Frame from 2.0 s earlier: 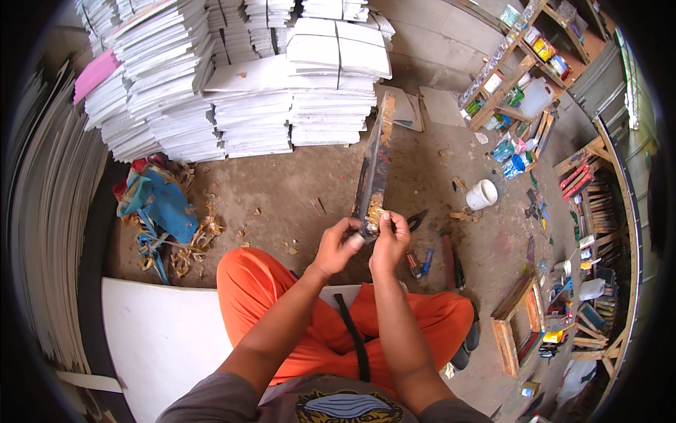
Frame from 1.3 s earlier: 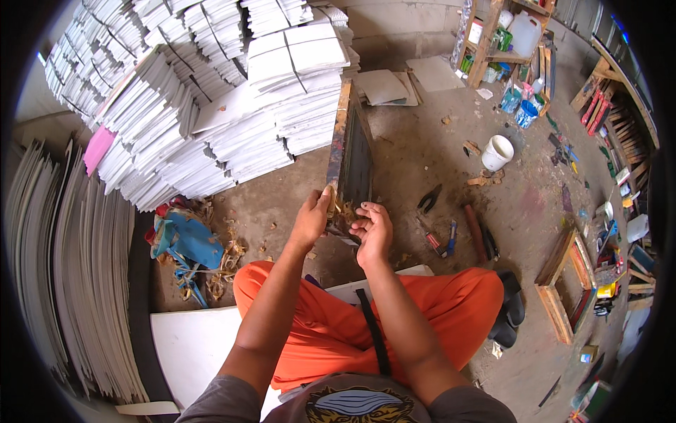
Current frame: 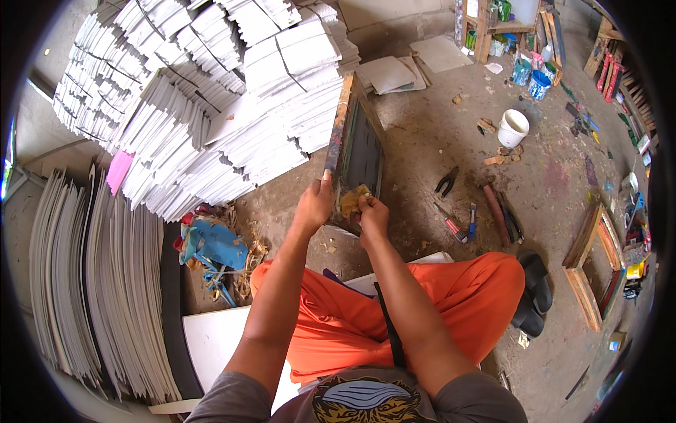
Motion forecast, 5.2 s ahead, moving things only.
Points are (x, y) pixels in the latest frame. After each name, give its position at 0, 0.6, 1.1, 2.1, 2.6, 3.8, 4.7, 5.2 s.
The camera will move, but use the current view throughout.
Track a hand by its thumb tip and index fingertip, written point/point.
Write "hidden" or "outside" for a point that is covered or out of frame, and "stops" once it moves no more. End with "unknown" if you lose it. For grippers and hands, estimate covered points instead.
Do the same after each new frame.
wooden screen-printing frame: (356, 153) (354, 155) (359, 148) (345, 159) (344, 162) (349, 172) (350, 179) (345, 189)
long strip of brown tape: (353, 200) (356, 195) (367, 202) (386, 213) (450, 199) (391, 198) (443, 166) (428, 163)
left hand: (326, 173)/(324, 190) (320, 171)/(321, 186) (331, 169)/(327, 178) (309, 183)/(305, 196) (315, 192)/(298, 196) (326, 203)/(306, 190) (307, 209)/(299, 190) (364, 188)/(347, 165)
right hand: (361, 194)/(355, 198) (371, 187)/(365, 185) (342, 179)/(349, 177) (405, 178)/(406, 190) (468, 170)/(472, 179) (370, 166)/(380, 170) (462, 136)/(450, 136) (378, 168)/(391, 168)

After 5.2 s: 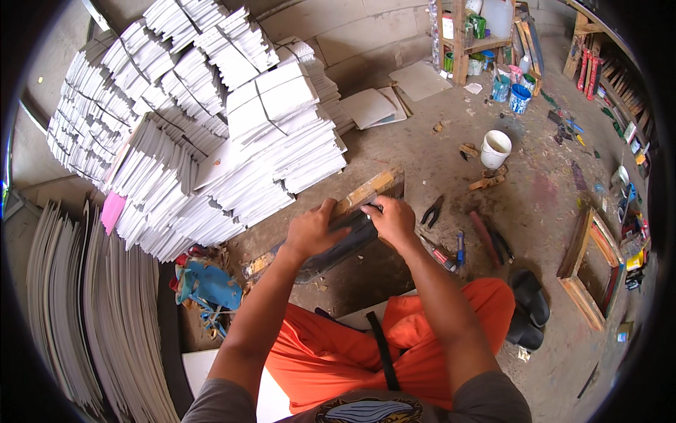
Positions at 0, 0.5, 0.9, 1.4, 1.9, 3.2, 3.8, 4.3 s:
wooden screen-printing frame: (330, 233) (330, 227) (333, 222) (335, 225) (332, 225) (283, 233) (288, 230) (290, 232)
long strip of brown tape: (410, 199) (396, 198) (407, 227) (389, 247) (397, 234) (363, 206) (395, 174) (386, 177)
left hand: (347, 231)/(330, 209) (350, 214)/(327, 209) (347, 209)/(325, 205) (350, 212)/(326, 209) (350, 212)/(328, 209) (252, 219)/(224, 202) (263, 205)/(250, 217) (262, 209)/(250, 220)
right hand: (360, 210)/(374, 208) (408, 211)/(414, 214) (415, 214)/(411, 202) (392, 198)/(397, 207) (400, 235)/(404, 245) (348, 196)/(358, 174) (431, 180)/(431, 179) (437, 148)/(419, 147)

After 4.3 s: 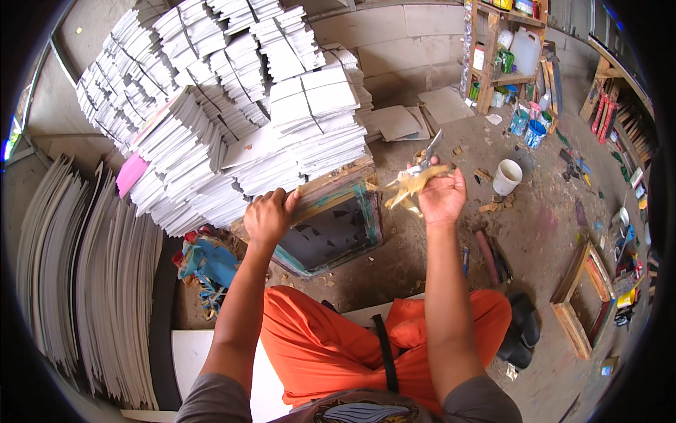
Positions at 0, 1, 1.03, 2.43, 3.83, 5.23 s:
wooden screen-printing frame: (319, 219) (320, 211) (314, 213) (341, 222) (341, 222) (338, 215)
long strip of brown tape: (414, 183) (428, 233) (425, 237) (333, 178) (323, 196) hidden
left hand: (297, 193)/(281, 202) (301, 186)/(282, 197) (300, 188)/(280, 198) (332, 178)/(328, 186) (321, 172)/(320, 175) (220, 286)/(216, 288)
right hand: (462, 165)/(447, 161) (425, 232)/(430, 242) (427, 235)/(430, 246) (339, 172)/(341, 166) (322, 190)/(321, 170) (323, 183)/(331, 171)

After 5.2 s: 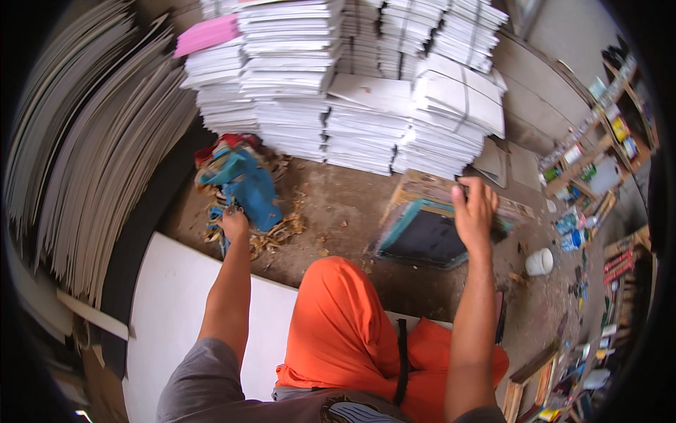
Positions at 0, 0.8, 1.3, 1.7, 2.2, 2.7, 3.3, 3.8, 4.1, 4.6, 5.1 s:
wooden screen-printing frame: (438, 222) (476, 232) (455, 243) (446, 240) (450, 245) (464, 251) (466, 251) (461, 256) (460, 256) (459, 252) (455, 248)
small scrap of brown tape: hidden hidden hidden hidden hidden hidden hidden hidden hidden (534, 240) (515, 240)
left hand: (232, 211)/(225, 210) (455, 206)/(445, 189) (491, 229)/(482, 203) (488, 224)/(475, 198) (495, 215)/(481, 195) (514, 229)/(496, 206) (518, 235)/(504, 212) (517, 242)/(504, 217) (515, 243)/(502, 219) (513, 239)/(501, 216) (502, 238)/(491, 216)
right hand: (452, 187)/(461, 180) (515, 215)/(522, 205) (514, 235)/(522, 227) (507, 253)/(508, 253) (514, 237)/(521, 233) (528, 228)/(533, 227) (535, 235)/(540, 235) (526, 237)/(534, 236) (527, 236)/(531, 240) (541, 239)/(544, 238) (516, 238)/(523, 240)

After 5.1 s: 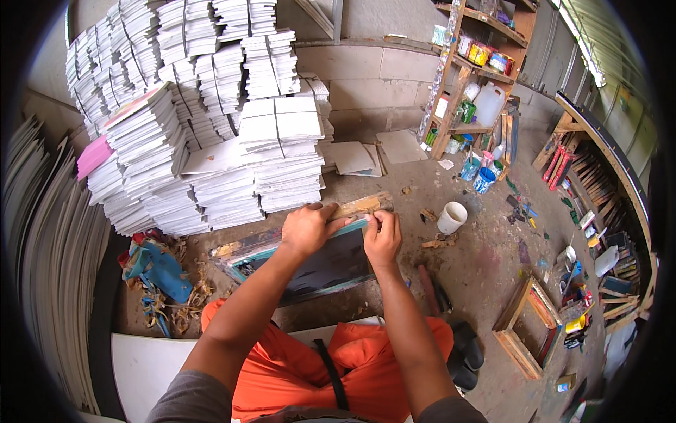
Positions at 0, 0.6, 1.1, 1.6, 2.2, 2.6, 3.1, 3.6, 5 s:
wooden screen-printing frame: (315, 252) (303, 255) (278, 234) (280, 246) (283, 246) (282, 249) (309, 252) (310, 261) (301, 260)
small scrap of brown tape: (369, 217) (378, 239) (395, 245) hidden hidden hidden (394, 219) (372, 234) (350, 228)
left hand: (347, 222)/(332, 209) (331, 240)/(320, 222) (293, 219)/(279, 206) (315, 231)/(302, 214) (322, 236)/(309, 219) (328, 237)/(314, 221) (345, 245)/(334, 227) (356, 248)/(353, 236) (341, 224)/(345, 229)
right hand: (368, 214)/(378, 212) (385, 238)/(384, 240) (399, 246)/(397, 240) (332, 223)/(330, 210) (341, 223)/(340, 222) (354, 216)/(354, 214) (398, 213)/(398, 211) (370, 232)/(370, 231) (364, 223)/(356, 223)

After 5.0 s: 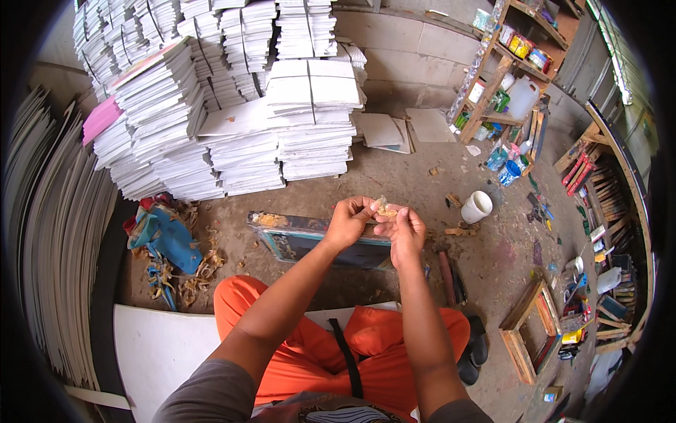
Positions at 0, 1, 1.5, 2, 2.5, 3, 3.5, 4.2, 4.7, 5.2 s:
wooden screen-printing frame: (327, 239) (338, 234) (336, 230) (339, 233) (343, 227) (363, 211) (342, 213) (362, 195) (371, 203) (372, 203)
small scrap of brown tape: (384, 209) (337, 179) (184, 221) hidden hidden hidden hidden hidden hidden hidden
left hand: (376, 203)/(378, 209) (335, 177)/(338, 180) (182, 219)/(183, 225) (233, 214)/(229, 209) (338, 226)/(317, 206) (312, 232)/(309, 216) (285, 201)/(299, 197) (314, 214)/(322, 205) (322, 216)/(329, 208) (324, 215)/(331, 209)
right hand: (400, 206)/(391, 204) (358, 209)/(358, 206) (358, 203)/(364, 210) (358, 201)/(365, 210) (418, 230)/(438, 223) (403, 186)/(419, 166) (352, 195)/(353, 169) (330, 235)/(333, 236) (346, 240)/(348, 241) (341, 238)/(346, 238)

